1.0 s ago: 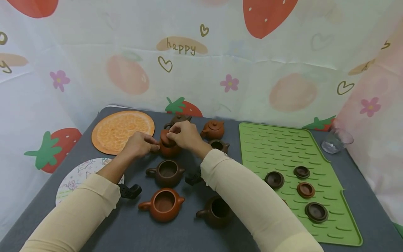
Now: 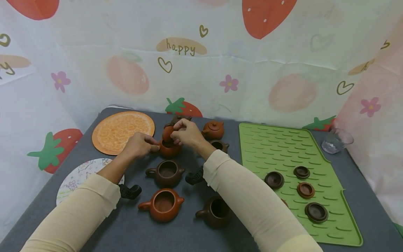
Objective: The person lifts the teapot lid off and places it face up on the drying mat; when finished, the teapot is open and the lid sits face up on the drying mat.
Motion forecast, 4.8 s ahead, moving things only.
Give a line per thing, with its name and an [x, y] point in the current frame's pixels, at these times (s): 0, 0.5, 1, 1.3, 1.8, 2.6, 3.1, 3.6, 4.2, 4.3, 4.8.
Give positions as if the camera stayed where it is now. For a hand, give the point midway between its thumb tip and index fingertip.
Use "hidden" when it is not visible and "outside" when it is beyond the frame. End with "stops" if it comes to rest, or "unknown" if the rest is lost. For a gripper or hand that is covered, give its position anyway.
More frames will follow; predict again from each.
red clay teapot lid: [167, 134] [167, 135] [173, 129] [176, 126] [187, 121] [213, 119] [235, 121] [256, 127] [267, 137] [268, 139] [271, 148]
right hand: [172, 132] [169, 130] [173, 130] [175, 125] [185, 121] [208, 120] [229, 121] [248, 127] [259, 136] [260, 138] [263, 146]

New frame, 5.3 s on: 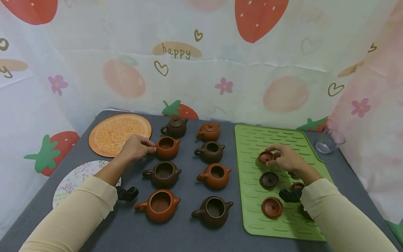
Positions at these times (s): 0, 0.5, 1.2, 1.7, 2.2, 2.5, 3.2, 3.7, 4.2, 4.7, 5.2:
left hand: [157, 147] [157, 147] [157, 147] [161, 137] [171, 124] [178, 120] [194, 119] [199, 122] [202, 127] [201, 131] [200, 133]
right hand: [258, 154] [260, 156] [257, 154] [264, 150] [264, 140] [259, 133] [239, 123] [225, 118] [218, 119] [209, 121] [205, 123]

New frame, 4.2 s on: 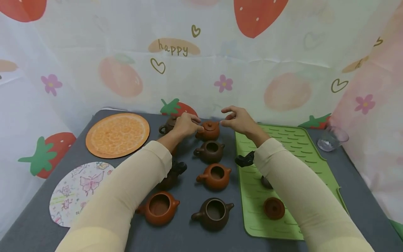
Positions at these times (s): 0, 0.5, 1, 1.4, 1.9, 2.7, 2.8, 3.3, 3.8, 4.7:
small red clay teapot lid: [210, 126] [210, 126] [208, 126] [207, 126] [208, 125] [209, 122] [209, 122] [212, 117] [219, 114] [233, 112]
right hand: [217, 118] [208, 119] [205, 122] [204, 125] [207, 124] [210, 122] [210, 119] [210, 114] [215, 115] [227, 113]

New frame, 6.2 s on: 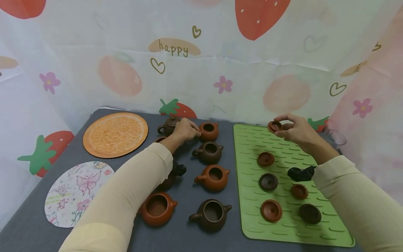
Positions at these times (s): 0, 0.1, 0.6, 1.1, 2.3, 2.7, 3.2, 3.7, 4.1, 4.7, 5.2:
small red clay teapot lid: [275, 127] [276, 129] [281, 137] [284, 143] [286, 152] stops
left hand: [199, 133] [199, 133] [199, 133] [199, 133] [199, 133] [198, 133] [199, 131] [195, 115] [186, 107] [173, 109] [165, 119]
right hand: [266, 127] [269, 128] [272, 136] [275, 142] [279, 149] [279, 149] [282, 148] [288, 138] [284, 130] [272, 119] [264, 116]

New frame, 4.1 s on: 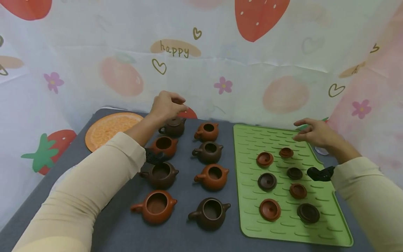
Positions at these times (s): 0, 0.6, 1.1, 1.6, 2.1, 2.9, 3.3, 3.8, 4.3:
left hand: [186, 107] [174, 109] [166, 119] [165, 124] stops
right hand: [283, 130] [271, 119] [263, 116] [252, 113] [233, 106] [198, 109] [185, 113] [178, 119] [172, 119]

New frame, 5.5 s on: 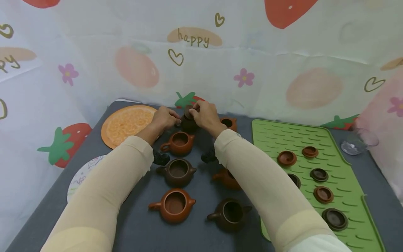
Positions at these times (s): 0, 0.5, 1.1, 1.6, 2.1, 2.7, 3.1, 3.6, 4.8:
dark brown clay teapot lid: [190, 111] [190, 108] [191, 103] [199, 100] [212, 98] [235, 94] [259, 97] [277, 105] [285, 125]
right hand: [189, 112] [192, 110] [191, 102] [197, 101] [209, 100] [229, 97] [251, 100] [268, 107] [275, 124]

